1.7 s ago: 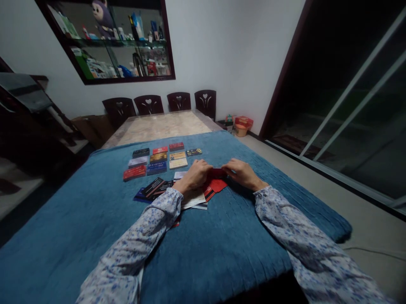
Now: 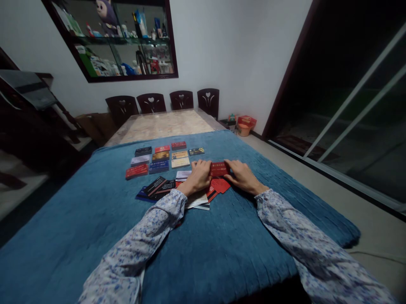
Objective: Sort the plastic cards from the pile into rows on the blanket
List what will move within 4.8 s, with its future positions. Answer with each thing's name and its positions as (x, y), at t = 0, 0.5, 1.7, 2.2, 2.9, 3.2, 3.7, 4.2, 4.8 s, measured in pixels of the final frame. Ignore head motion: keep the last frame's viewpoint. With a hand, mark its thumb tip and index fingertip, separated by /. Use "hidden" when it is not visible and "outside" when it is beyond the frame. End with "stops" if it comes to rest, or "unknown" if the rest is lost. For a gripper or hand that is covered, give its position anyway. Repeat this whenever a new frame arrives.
red plastic card: (219, 169) (218, 169) (198, 161) (187, 155) (180, 147) stops
left hand: (208, 176)/(212, 168) (208, 177)/(210, 169) (189, 168)/(191, 163) (181, 163)/(182, 158) (175, 156)/(175, 153) (176, 152)/(175, 151) stops
right hand: (226, 175)/(222, 162) (226, 176)/(223, 164) (206, 166)/(207, 162) (195, 159)/(196, 156) (189, 153)/(189, 151) (188, 149)/(187, 147) (185, 148)/(186, 145) stops

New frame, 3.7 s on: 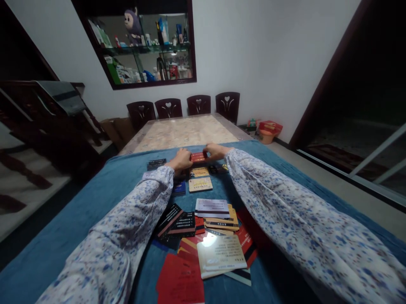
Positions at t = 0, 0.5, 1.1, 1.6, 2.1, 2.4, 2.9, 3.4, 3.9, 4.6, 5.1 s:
left hand: (191, 163)/(191, 160) (190, 161)/(191, 159) (191, 163)/(191, 161) (191, 165)/(192, 161) (191, 166)/(192, 161) (191, 165)/(192, 159) (191, 168)/(193, 161) (191, 181)/(194, 174) (192, 197)/(199, 189) (194, 203)/(203, 196) (193, 204)/(200, 203)
right hand: (205, 161)/(206, 157) (205, 160)/(204, 157) (204, 162)/(203, 158) (206, 163)/(202, 159) (207, 164)/(201, 158) (209, 163)/(201, 151) (214, 162)/(207, 151) (216, 173)/(212, 169) (222, 189)/(217, 186) (218, 206)/(211, 199) (200, 203)/(198, 200)

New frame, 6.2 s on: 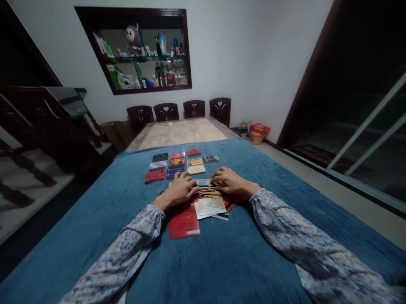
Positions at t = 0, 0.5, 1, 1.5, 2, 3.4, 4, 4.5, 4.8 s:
lavender plastic card: (199, 182) (176, 184) stops
yellow card with black stripe: (208, 189) (211, 185) (210, 184) (211, 185) (212, 186) (212, 183) (212, 180) stops
left hand: (198, 188)/(197, 188) (207, 194)/(209, 186) (206, 191)/(206, 187) (206, 192)/(208, 192) (206, 194)/(207, 198) (199, 180)/(208, 179) (198, 182)/(207, 176) (199, 186)/(207, 173) (200, 186)/(207, 174)
right hand: (214, 188)/(210, 186) (215, 187)/(212, 187) (215, 190)/(212, 185) (216, 190)/(214, 189) (220, 193)/(218, 193) (222, 179)/(215, 178) (220, 182)/(213, 174) stops

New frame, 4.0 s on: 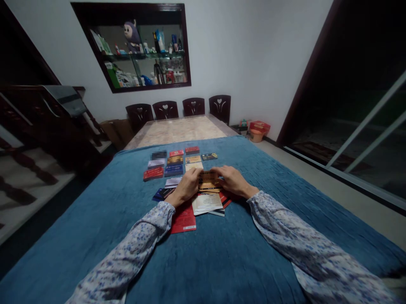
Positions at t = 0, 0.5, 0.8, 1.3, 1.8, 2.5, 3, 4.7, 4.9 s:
yellow card with black stripe: (209, 177) (208, 176) (208, 176) (207, 176) (204, 171) (196, 156) stops
left hand: (196, 179)/(205, 174) (197, 183)/(205, 171) (198, 183)/(205, 172) (197, 184)/(202, 176) (195, 177)/(197, 173) (188, 162)/(189, 160) (186, 163)/(188, 161) unknown
right hand: (218, 180)/(210, 172) (216, 181)/(210, 171) (216, 182)/(210, 171) (215, 183)/(211, 172) (213, 177)/(212, 171) (203, 161)/(203, 158) (201, 161)/(200, 159) (199, 160)/(199, 158) (201, 157)/(199, 157)

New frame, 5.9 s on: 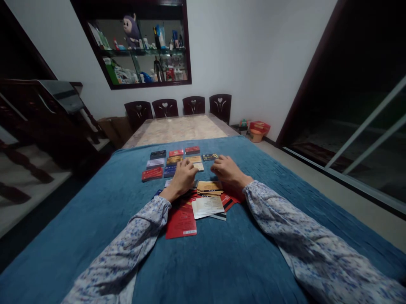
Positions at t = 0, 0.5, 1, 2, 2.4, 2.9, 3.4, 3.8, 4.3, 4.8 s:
left hand: (193, 174)/(198, 174) (200, 184)/(203, 183) (203, 192)/(203, 191) (202, 191)/(203, 193) (201, 190)/(204, 190) (202, 186)/(205, 188) (198, 185)/(207, 181) (197, 187)/(207, 177) (198, 187)/(206, 175) (199, 188)/(204, 173)
right hand: (212, 170)/(212, 172) (217, 181)/(215, 180) (215, 192)/(214, 188) (216, 191)/(214, 188) (216, 185)/(218, 189) (217, 181)/(217, 184) (218, 182)/(212, 178) (218, 184)/(209, 175) (218, 183)/(210, 172) (216, 187)/(211, 171)

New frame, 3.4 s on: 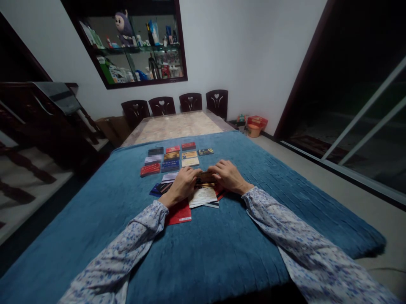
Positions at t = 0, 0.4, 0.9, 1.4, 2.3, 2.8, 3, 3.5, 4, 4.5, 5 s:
yellow card with black stripe: (206, 177) (204, 175) (205, 175) (204, 174) (203, 171) (198, 164) (195, 161) (191, 153) (190, 151) (189, 153) (190, 155)
left hand: (194, 178)/(202, 174) (193, 181)/(202, 171) (194, 180)/(201, 169) (194, 181)/(199, 167) (194, 177)/(198, 165) (188, 172)/(194, 162) (186, 168)/(191, 159) (181, 160)/(185, 155) (181, 156)/(185, 153) (182, 159)/(185, 157) (181, 161)/(184, 159)
right hand: (212, 175)/(207, 171) (213, 177)/(204, 169) (213, 175)/(205, 166) (211, 179)/(206, 165) (211, 174)/(207, 164) (205, 170)/(202, 161) (202, 166)/(201, 159) (198, 158)/(197, 153) (197, 154)/(196, 151) (195, 157)/(195, 155) (196, 157)/(196, 157)

